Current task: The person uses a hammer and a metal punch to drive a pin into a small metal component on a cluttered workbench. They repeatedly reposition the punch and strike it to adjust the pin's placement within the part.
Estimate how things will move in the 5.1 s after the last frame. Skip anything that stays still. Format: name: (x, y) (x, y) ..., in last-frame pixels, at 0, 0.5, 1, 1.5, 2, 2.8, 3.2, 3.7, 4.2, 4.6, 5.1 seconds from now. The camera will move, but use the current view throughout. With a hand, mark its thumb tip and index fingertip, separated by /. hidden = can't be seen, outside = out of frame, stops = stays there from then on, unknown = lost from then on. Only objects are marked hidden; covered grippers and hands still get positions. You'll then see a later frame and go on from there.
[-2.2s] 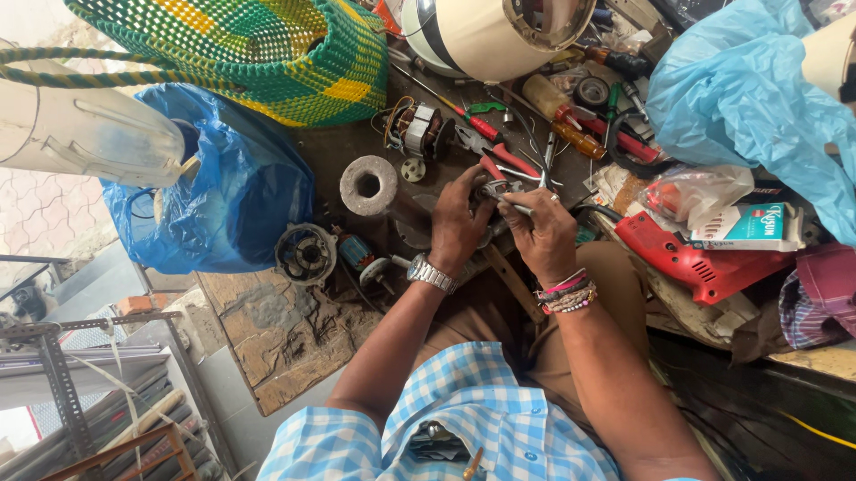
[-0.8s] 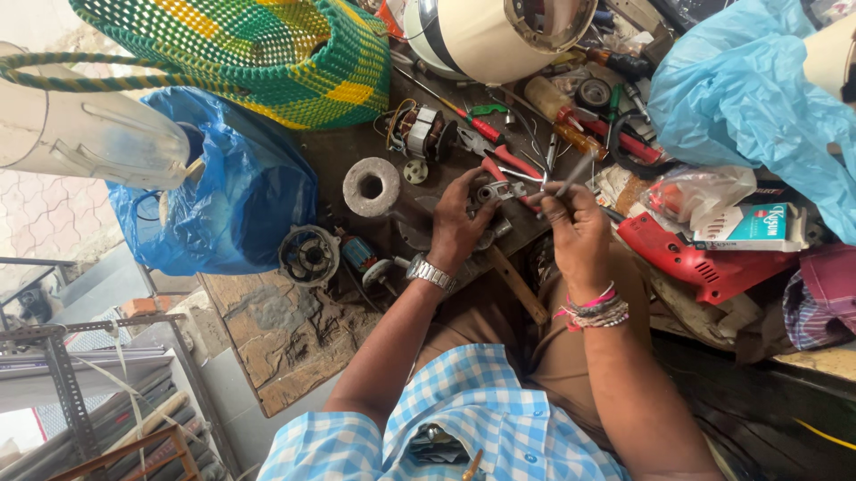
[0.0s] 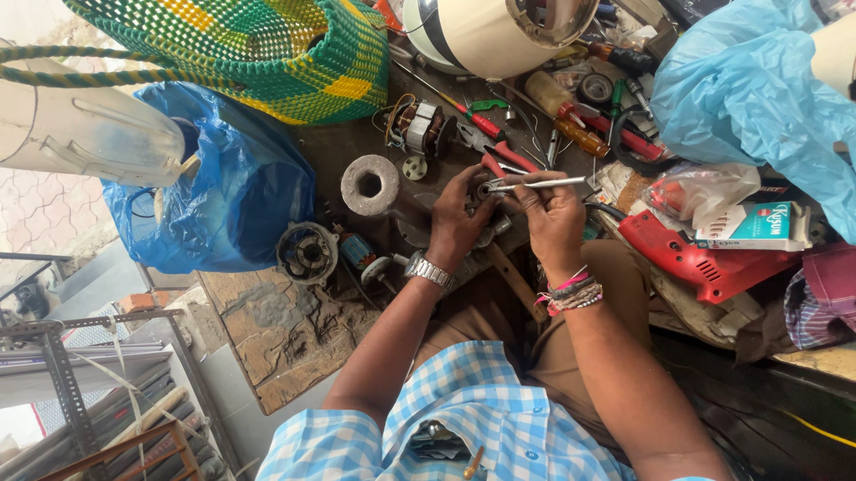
ball-peen hammer with wooden handle: (507, 274) (507, 274) (507, 274) (509, 267) (571, 247) (575, 268) (581, 267) (568, 239) (544, 235) (517, 210) (518, 275)
thin steel shaft pin: (538, 184) (511, 204) (506, 212) (500, 201) hidden hidden hidden hidden hidden hidden (486, 185)
left hand: (495, 199)/(479, 164) (491, 203)/(486, 172) (483, 202)/(494, 181) (489, 197)/(494, 178) (494, 193)/(496, 175) (491, 194)/(496, 176) (492, 198)/(496, 178) (488, 199)/(493, 179) (495, 197)/(500, 173) (489, 189)/(490, 181) (496, 192)/(493, 172)
right hand: (520, 184)/(523, 177) (491, 201)/(501, 187) (498, 207)/(501, 192) (510, 292)/(517, 253) (560, 274)/(571, 259) (547, 280)/(577, 232) (565, 307)/(599, 245) (560, 284)/(595, 225) (537, 270)/(561, 216) (522, 250)/(546, 186) (526, 299)/(531, 264)

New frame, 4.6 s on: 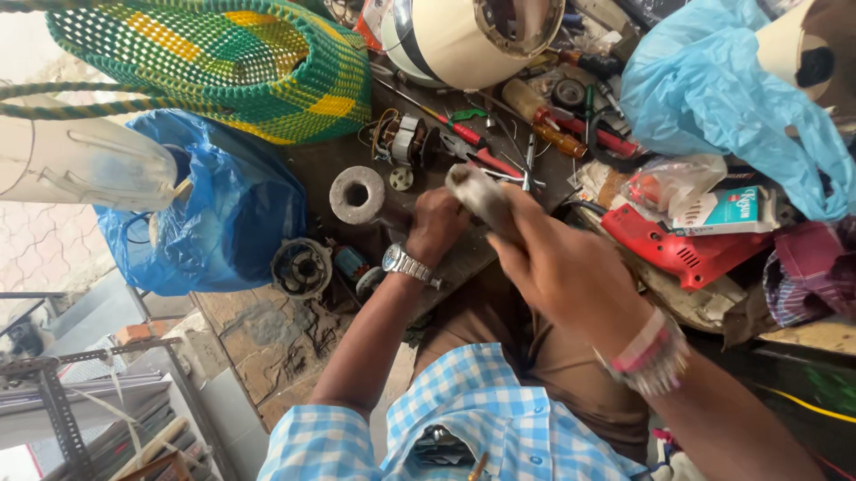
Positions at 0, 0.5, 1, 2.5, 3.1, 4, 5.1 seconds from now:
ball-peen hammer with wooden handle: (490, 210) (504, 279) (490, 270) (497, 267) (529, 143) (500, 269) (496, 264)
thin steel shaft pin: hidden (469, 196) (462, 175) (466, 173) (477, 170) (453, 172) (495, 183)
left hand: (472, 200)/(473, 192) (478, 202)/(474, 184) (482, 182)/(482, 167) (483, 180)/(481, 174) (487, 183)/(478, 186) (471, 175)/(469, 160) (500, 197)/(498, 181)
right hand: (500, 249)/(517, 189) (514, 302)/(517, 269) (508, 295)/(498, 264) (510, 296)/(510, 261) (526, 216)/(540, 141) (528, 288)/(499, 268) (525, 281)/(498, 256)

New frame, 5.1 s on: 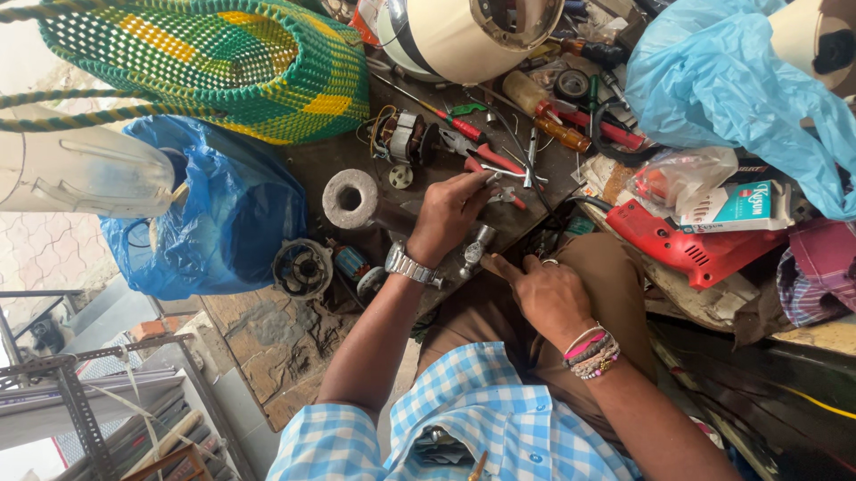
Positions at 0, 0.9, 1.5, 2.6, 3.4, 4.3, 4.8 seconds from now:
ball-peen hammer with wooden handle: (494, 263) (494, 263) (494, 267) (497, 286) stops
cast metal motor bracket: (495, 195) (471, 187) (497, 193) (512, 182) (470, 193) stops
thin steel shaft pin: (490, 179) (470, 183) (459, 185) (444, 198) (431, 207) (510, 202) (519, 196)
left hand: (495, 193)/(492, 177) (458, 208)/(453, 184) (461, 199)/(475, 208) (468, 212)/(452, 199) (448, 217)/(447, 220) (481, 219)/(478, 201) (487, 213)/(486, 203)
right hand: (525, 278)/(496, 253) (521, 282)/(501, 254) (512, 286)/(499, 254) (500, 207)/(526, 187) (482, 212)/(490, 188) (559, 183)/(544, 192) (573, 181)/(553, 185)

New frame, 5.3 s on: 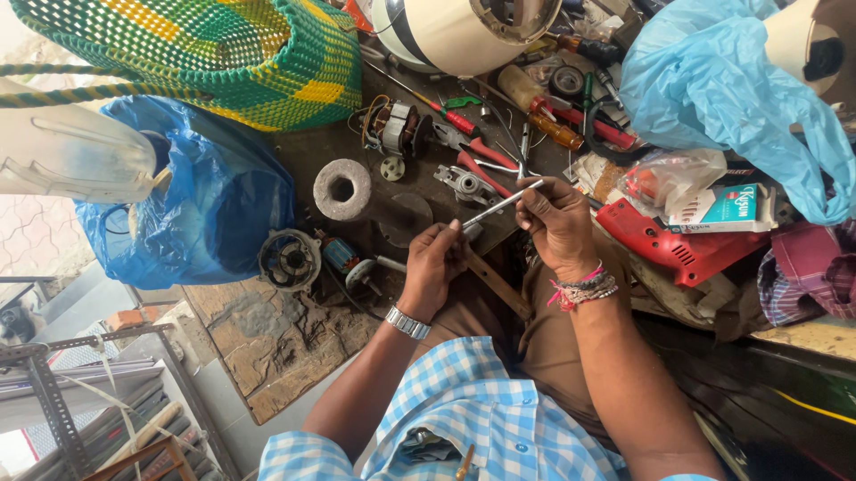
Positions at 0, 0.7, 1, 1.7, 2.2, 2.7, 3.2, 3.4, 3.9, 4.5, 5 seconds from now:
ball-peen hammer with wooden handle: (494, 279) (494, 279) (494, 279) (494, 279) (494, 279) (485, 282) (560, 287) (607, 298) (590, 304) (590, 354) (517, 254)
cast metal motor bracket: (467, 184) (467, 184) (470, 191) (472, 192) (478, 198) (485, 207) (485, 206) (484, 206) (480, 214) (481, 208) (480, 202)
thin steel shaft pin: (503, 204) (506, 208) (528, 203) (497, 212) (490, 209) (489, 198) (487, 201) (485, 201) (480, 209) stops
left hand: (454, 222)/(457, 242) (462, 234)/(465, 237) (478, 216)/(434, 173) (480, 202)/(459, 157) (478, 196)/(479, 172) (478, 192)/(480, 170) (475, 194)/(478, 172) (476, 191)/(477, 172) (465, 193)/(473, 179) (467, 203)/(471, 178) (463, 195)/(468, 176)
right hand: (531, 192)/(524, 185) (528, 189)/(520, 193) (515, 197)/(516, 189) (482, 210)/(490, 200) (483, 239)/(511, 200) (489, 307)/(497, 288) (549, 312)/(571, 270) (580, 320)/(589, 307) (563, 329)/(581, 317) (529, 295)/(549, 266) (510, 278)/(533, 247)

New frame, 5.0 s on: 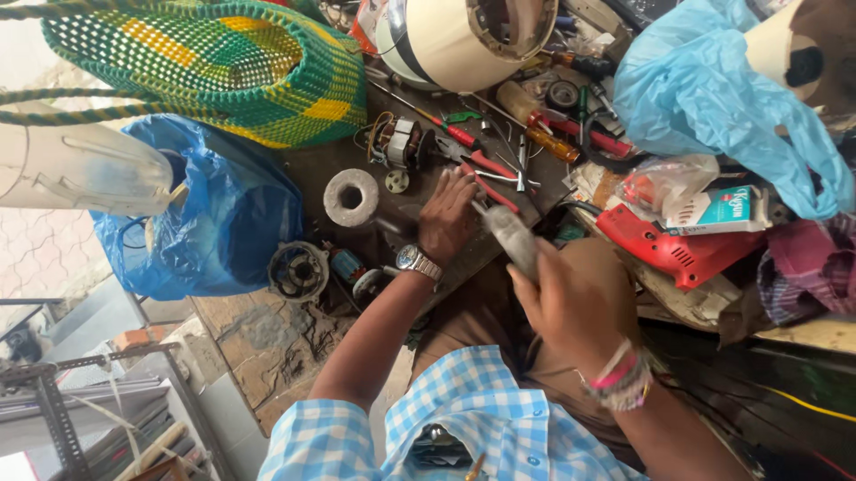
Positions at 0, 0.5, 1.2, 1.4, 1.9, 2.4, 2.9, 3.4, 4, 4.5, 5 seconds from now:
ball-peen hammer with wooden handle: (519, 247) (593, 271) (550, 251) (545, 266) (526, 235) (543, 252) (478, 273) (491, 284) stops
cast metal motor bracket: (483, 206) (482, 200) hidden hidden hidden hidden (476, 201) (469, 190) (473, 193) (470, 186) (488, 189)
thin steel shaft pin: (479, 208) (484, 204) (484, 202) (487, 207) (479, 198) (480, 201) (481, 204) (508, 194) (556, 176) (566, 166) (566, 165)
left hand: (468, 199)/(472, 181) (476, 200)/(477, 182) (473, 203)/(479, 182) (475, 199)/(480, 183) (473, 193)/(477, 176) (470, 199)/(476, 182) (481, 197)/(453, 149) (488, 198)/(439, 151) (504, 210)/(453, 154) (496, 208)/(451, 151) (450, 173)/(508, 169)
right hand: (514, 274)/(535, 244) (569, 308)/(582, 288) (547, 291)/(561, 269) (515, 271)/(534, 245) (518, 272)/(538, 246) (531, 276)/(559, 255) (495, 288)/(482, 262) (481, 194)/(488, 185) (553, 169)/(552, 170) (578, 160)/(572, 163) (579, 158)/(570, 162)

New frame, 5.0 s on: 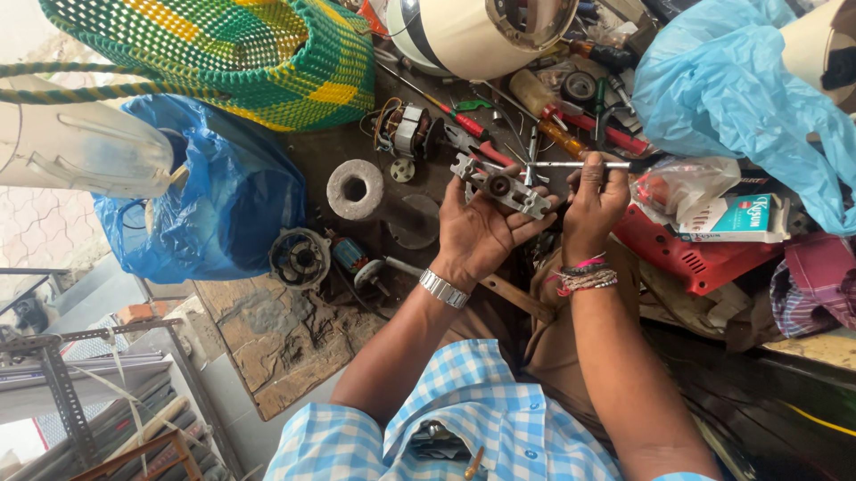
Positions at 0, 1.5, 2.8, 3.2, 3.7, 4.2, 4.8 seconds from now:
cast metal motor bracket: (500, 187) (481, 187) stops
thin steel shaft pin: (580, 164) (572, 163) (582, 162) (588, 163) (570, 153) (523, 156) (523, 156)
thick steel punch: (407, 267) (407, 267) (407, 267) (407, 267) (423, 270) (420, 265) (462, 167)
left hand: (460, 168)/(521, 166) (506, 205)/(451, 154) (479, 311)/(482, 291) (471, 299)/(454, 305) (422, 273)/(424, 271) (426, 272)/(424, 248) (481, 170)/(470, 151)
right hand: (595, 157)/(585, 161) (583, 155)/(573, 160) (601, 152)/(591, 154) (602, 154)/(594, 156) (574, 151)/(567, 155) (564, 149)/(597, 139) (568, 154)/(586, 140)

